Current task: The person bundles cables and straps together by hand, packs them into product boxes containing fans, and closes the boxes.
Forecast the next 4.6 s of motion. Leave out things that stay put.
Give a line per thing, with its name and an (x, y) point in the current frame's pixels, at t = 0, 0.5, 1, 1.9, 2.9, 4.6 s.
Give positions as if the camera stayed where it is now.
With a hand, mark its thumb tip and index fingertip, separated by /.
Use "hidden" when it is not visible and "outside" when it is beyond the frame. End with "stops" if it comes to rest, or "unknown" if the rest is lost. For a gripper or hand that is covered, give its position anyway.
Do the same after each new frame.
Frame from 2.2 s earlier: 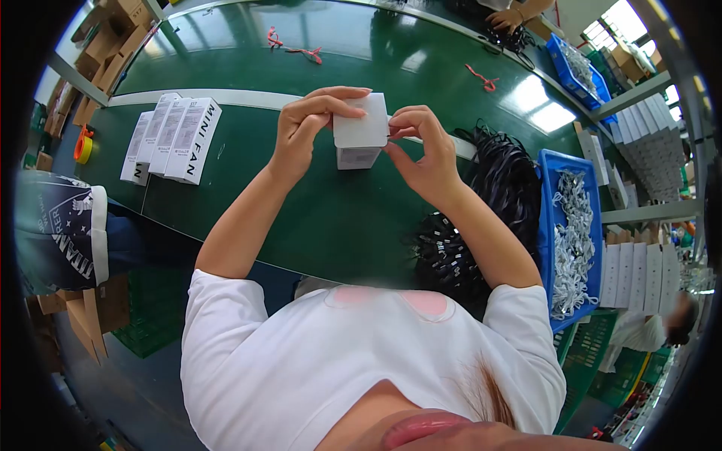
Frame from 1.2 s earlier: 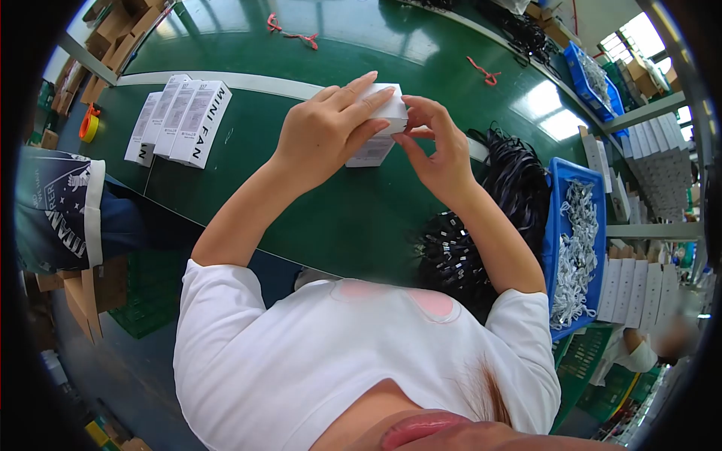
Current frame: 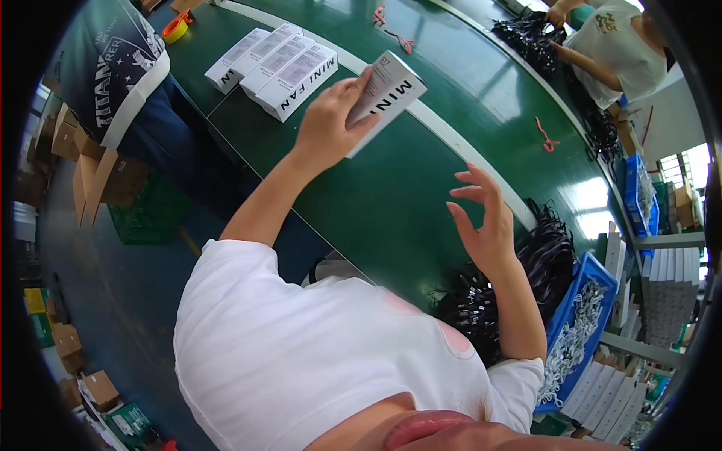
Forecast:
white mini fan box: (381, 99) (307, 74) stops
left hand: (373, 124)/(370, 77) (386, 125)/(391, 96) (461, 242)/(484, 227) (514, 267)/(520, 260) (541, 233)/(534, 225) (542, 227)/(538, 228)
right hand: (454, 206)/(469, 167) (521, 262)/(535, 244) (514, 256)/(525, 247) (520, 259)/(526, 250) stops

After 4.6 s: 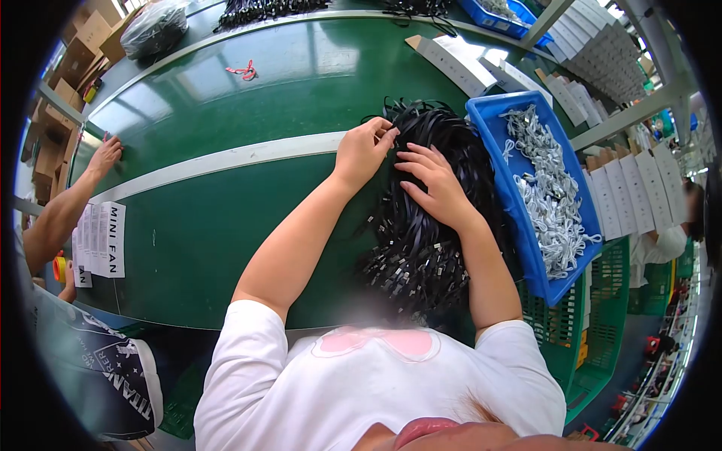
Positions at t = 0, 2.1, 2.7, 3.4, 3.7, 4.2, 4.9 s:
black lanyard strap: (389, 131) hidden (391, 222) (359, 211) (350, 258) (401, 180) (430, 206)
coiled white cable: (509, 148) (509, 148) (509, 148) (508, 144) (518, 131) (409, 203) (433, 224)
right hand: (405, 185)/(400, 169) (458, 159)/(482, 111) (404, 176)/(378, 111) (513, 128)/(512, 134) (513, 127)/(504, 126) (409, 218)/(404, 187) (427, 211)/(425, 202)

